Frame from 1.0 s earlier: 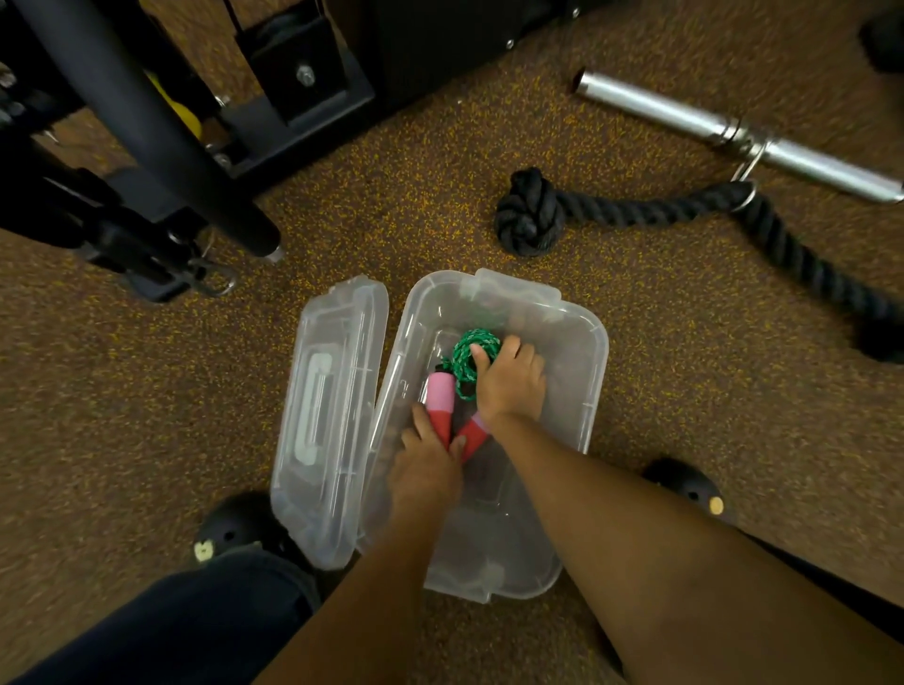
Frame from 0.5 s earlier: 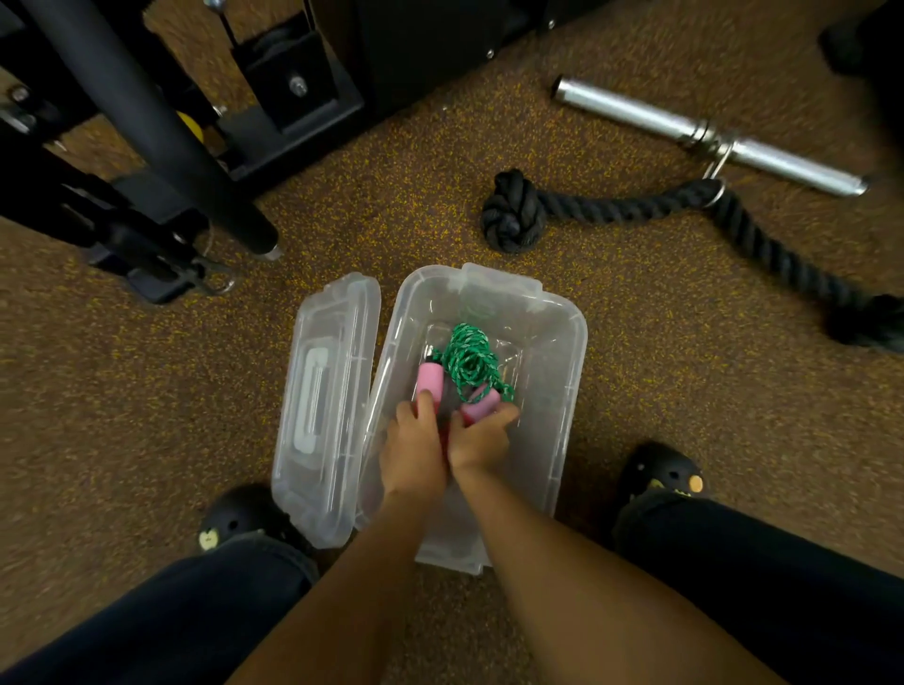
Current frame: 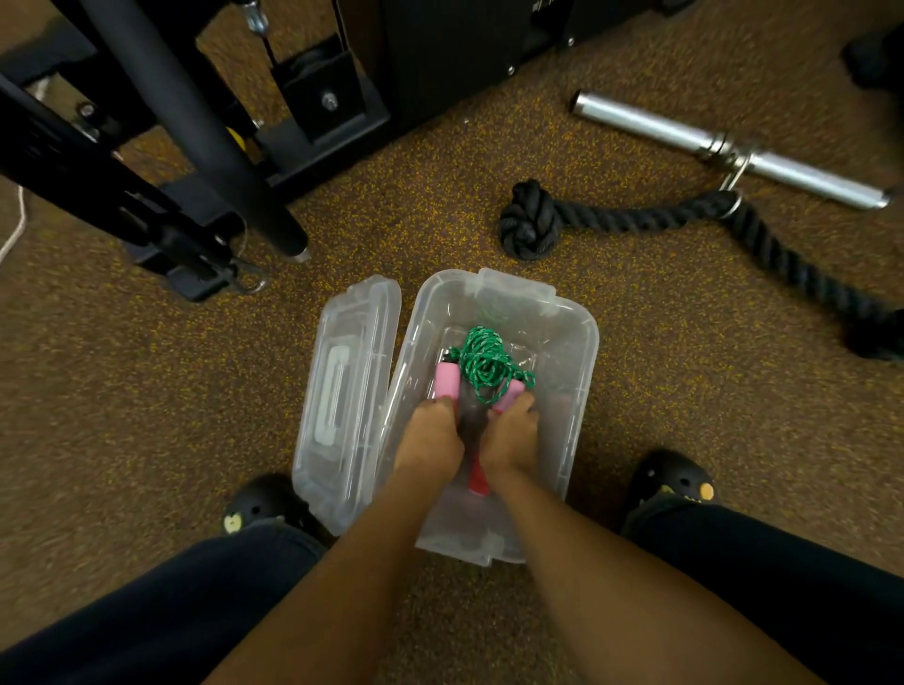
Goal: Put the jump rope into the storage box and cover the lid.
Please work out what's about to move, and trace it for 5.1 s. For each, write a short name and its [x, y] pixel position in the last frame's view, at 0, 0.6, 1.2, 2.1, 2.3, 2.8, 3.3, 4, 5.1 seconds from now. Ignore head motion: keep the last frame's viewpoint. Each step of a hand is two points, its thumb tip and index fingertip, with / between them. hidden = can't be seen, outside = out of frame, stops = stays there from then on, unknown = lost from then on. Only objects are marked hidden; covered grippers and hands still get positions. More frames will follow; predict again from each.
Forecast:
green jump rope with red and pink handles: [480, 393] [480, 418] [480, 418] [480, 418] [480, 418] [480, 418] [480, 418] [480, 422] [478, 405]
clear plastic lid with white handle: [346, 403] [350, 391] [362, 399] [446, 391] [481, 404] [484, 401] [483, 402] [482, 406] [485, 390]
left hand: [449, 425]/[450, 407] [265, 420]/[276, 406] [279, 413]/[289, 402] [364, 395]/[345, 379] [393, 422]/[395, 402] [403, 418]/[388, 400] [398, 412]/[391, 403] [413, 469]/[427, 515] [379, 376]/[343, 376]
right hand: [496, 410]/[516, 401] [301, 449]/[355, 405] [372, 430]/[421, 383] [507, 455]/[548, 402] [545, 483]/[585, 436] [549, 478]/[567, 441] [552, 455]/[570, 442] [488, 271]/[537, 273] [594, 398]/[639, 389]

